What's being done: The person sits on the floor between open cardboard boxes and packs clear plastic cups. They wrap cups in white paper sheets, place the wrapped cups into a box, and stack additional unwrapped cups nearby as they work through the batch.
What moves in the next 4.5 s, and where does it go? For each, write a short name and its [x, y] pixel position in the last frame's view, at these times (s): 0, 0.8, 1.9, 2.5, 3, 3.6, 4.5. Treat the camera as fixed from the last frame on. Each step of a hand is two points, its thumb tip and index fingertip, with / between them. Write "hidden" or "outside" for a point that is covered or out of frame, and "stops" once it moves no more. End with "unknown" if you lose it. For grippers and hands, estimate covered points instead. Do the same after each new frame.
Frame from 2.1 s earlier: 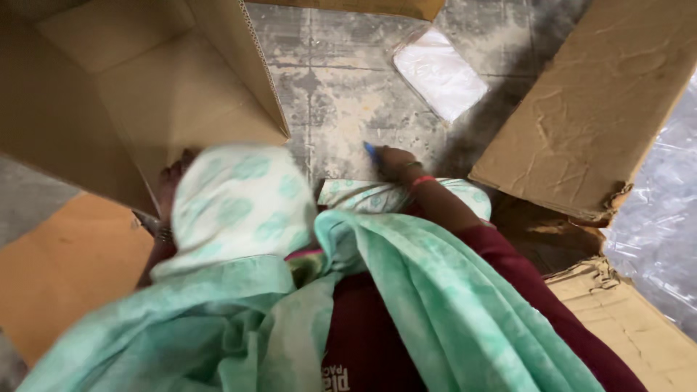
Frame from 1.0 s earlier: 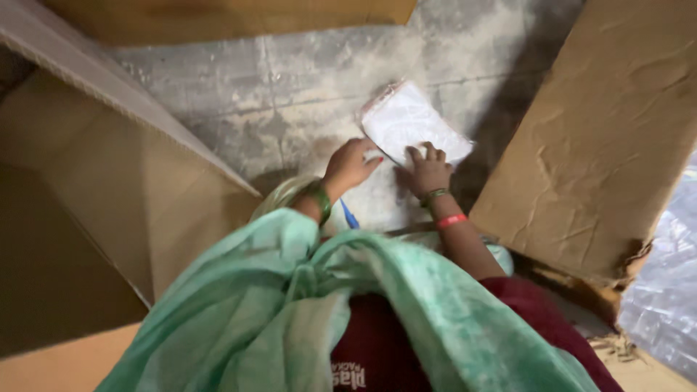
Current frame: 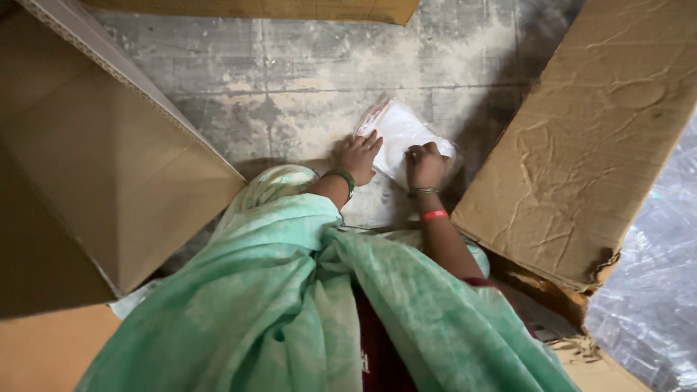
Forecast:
large stack of white plastic bags: [405, 142] [366, 172] [363, 246] stops
small bunch of white plastic bags: hidden [409, 171] [445, 149] [409, 160] [396, 155] [403, 163] [465, 163]
left hand: [373, 174]/[380, 138] [387, 194]/[391, 152] [430, 170]/[416, 119] [403, 157]/[417, 147] [399, 136]/[394, 128] [396, 130]/[396, 131] [430, 157]/[441, 155]
right hand: [406, 151]/[410, 148] [435, 149]/[433, 142] [454, 143]/[451, 123] [445, 136]/[431, 129] [432, 144]/[417, 134] [436, 144]/[436, 141] [480, 166]/[415, 167]

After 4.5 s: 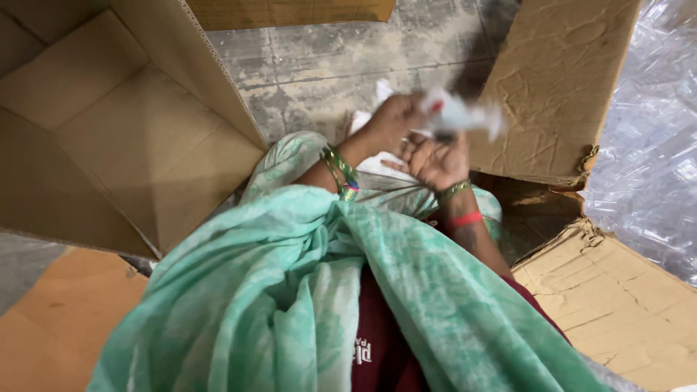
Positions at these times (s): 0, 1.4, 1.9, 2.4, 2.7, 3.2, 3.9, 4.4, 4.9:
large stack of white plastic bags: [376, 147] [376, 147] [376, 147] [376, 147] [376, 147] [376, 147] [409, 149] [435, 122] [435, 122]
small bunch of white plastic bags: [457, 113] [399, 138] [404, 115] [405, 119] [389, 154] [389, 148] [376, 124] [231, 225] [135, 272]
open empty cardboard box: [122, 128] [122, 128] [122, 128] [122, 128] [122, 128] [122, 128] [122, 128] [122, 128] [90, 102]
left hand: [427, 112]/[436, 112] [396, 137]/[391, 110] [404, 128]/[384, 103] [385, 105]/[385, 103] [383, 104]/[382, 109] [376, 112]/[382, 124] [351, 77]/[360, 94] [216, 178]/[215, 180] [119, 219]/[97, 251]
right hand: [471, 117]/[415, 126] [407, 123]/[414, 115] [425, 112]/[424, 103] [428, 105]/[426, 101] [388, 141]/[398, 136] [377, 137]/[377, 128] [397, 114]/[406, 88] [372, 149]/[389, 113] [249, 122]/[238, 83]

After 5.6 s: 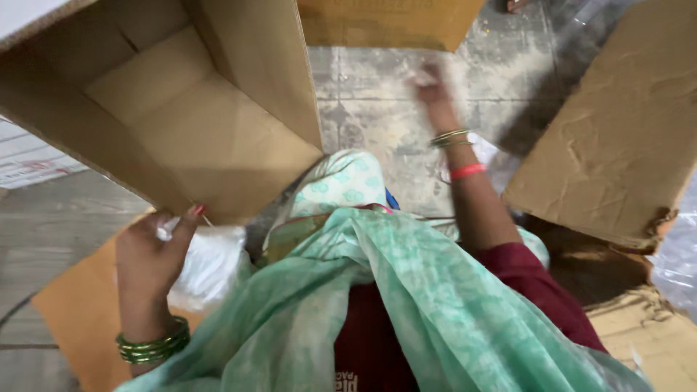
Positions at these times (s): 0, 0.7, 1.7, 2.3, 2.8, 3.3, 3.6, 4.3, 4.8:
small bunch of white plastic bags: [205, 264] [435, 157] [399, 177] [399, 175] [408, 186] [421, 196] [425, 206] [417, 178] [393, 199]
open empty cardboard box: [180, 109] [192, 119] stops
clear plastic cup: hidden hidden [441, 87] [434, 109] [429, 141] [429, 141] [429, 141] [429, 141] [424, 163]
left hand: [201, 210]/[184, 211] [446, 111]/[435, 103] [396, 142]/[394, 146] [397, 146]/[395, 151] [415, 153]/[410, 160] [421, 156]/[419, 160] [424, 166]/[418, 181] [422, 146]/[420, 149] [397, 156]/[393, 159]
right hand: [416, 82]/[423, 56] [465, 133]/[465, 136] [434, 140]/[468, 114] [415, 125]/[429, 107] [460, 166]/[458, 158] [448, 165]/[446, 162] [461, 162]/[458, 164] [459, 150]/[456, 148] [421, 173]/[422, 172]

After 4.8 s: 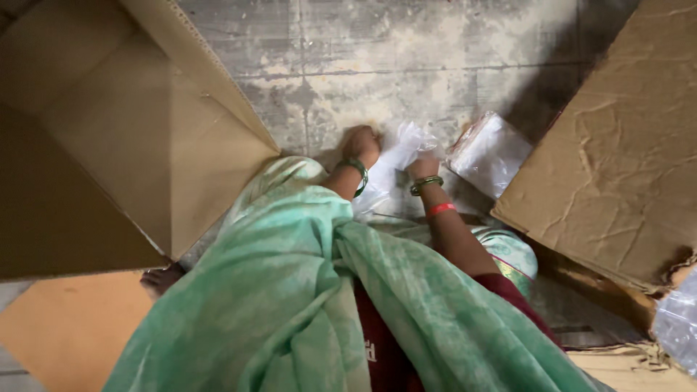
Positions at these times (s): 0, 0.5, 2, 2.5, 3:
small bunch of white plastic bags: [376, 183] [376, 190] [358, 177] [352, 180] [351, 182]
worn brown cardboard flap: [615, 163] [615, 163] outside outside outside
clear plastic cup: [409, 143] [403, 143] [404, 156] stops
left hand: [379, 134]/[375, 136] [373, 135]/[373, 135] [370, 145]/[363, 132] [364, 147]/[360, 139] [363, 149]/[360, 143]
right hand: [407, 152]/[408, 150] [387, 153]/[409, 122] [648, 115]/[606, 96] [629, 127]/[594, 112] [619, 135]/[599, 121]

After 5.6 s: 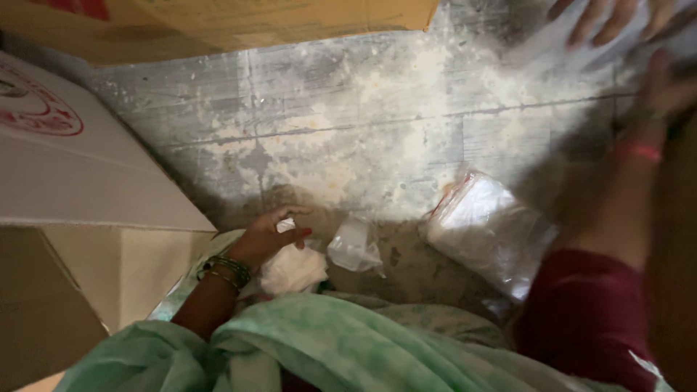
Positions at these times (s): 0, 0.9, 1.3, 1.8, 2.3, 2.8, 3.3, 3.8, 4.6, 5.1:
small bunch of white plastic bags: [293, 265] [310, 254] [306, 257] [303, 260] [303, 259] [302, 260] [303, 260] [307, 255] [313, 253] [339, 301]
clear plastic cup: hidden hidden hidden hidden hidden hidden [624, 40] [588, 87] [455, 197] [452, 218]
left hand: [305, 232]/[312, 213] [322, 222]/[326, 207] [318, 224]/[322, 207] [316, 225]/[321, 208] [317, 225]/[321, 207] [313, 226]/[320, 207] [312, 226]/[318, 207] [319, 220]/[324, 206] [315, 213]/[315, 198] [345, 257]/[342, 251]

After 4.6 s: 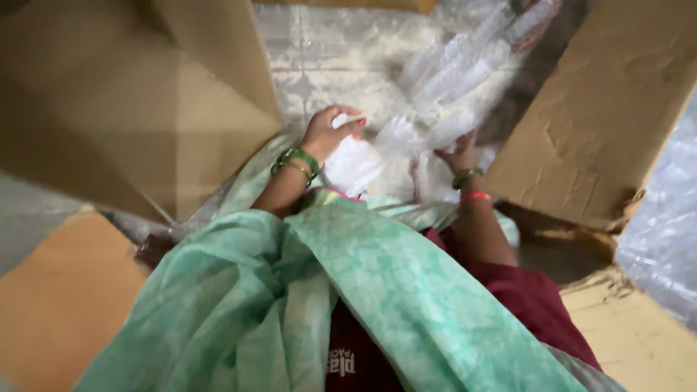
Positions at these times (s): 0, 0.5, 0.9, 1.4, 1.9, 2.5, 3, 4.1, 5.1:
small bunch of white plastic bags: [352, 163] [382, 187] [371, 180] [359, 177] [358, 176] [367, 182] [363, 195] stops
clear plastic cup: [450, 128] [459, 126] [459, 126] [489, 118] [444, 114] [405, 149] [386, 154] [373, 167] [368, 169]
left hand: [360, 125]/[359, 116] [396, 142]/[392, 140] [373, 140]/[373, 137] [362, 137]/[360, 135] [357, 138]/[357, 134] [390, 152]/[389, 130] [390, 176]/[378, 153] [362, 155]/[360, 148] [358, 154]/[348, 155]
right hand: [428, 141]/[461, 112] [450, 134]/[473, 126] [437, 124]/[485, 107] [441, 132]/[460, 118] [418, 141]/[439, 134] [389, 167]/[395, 137] [383, 174]/[390, 141] [387, 153]/[395, 131] [400, 151]/[411, 138]

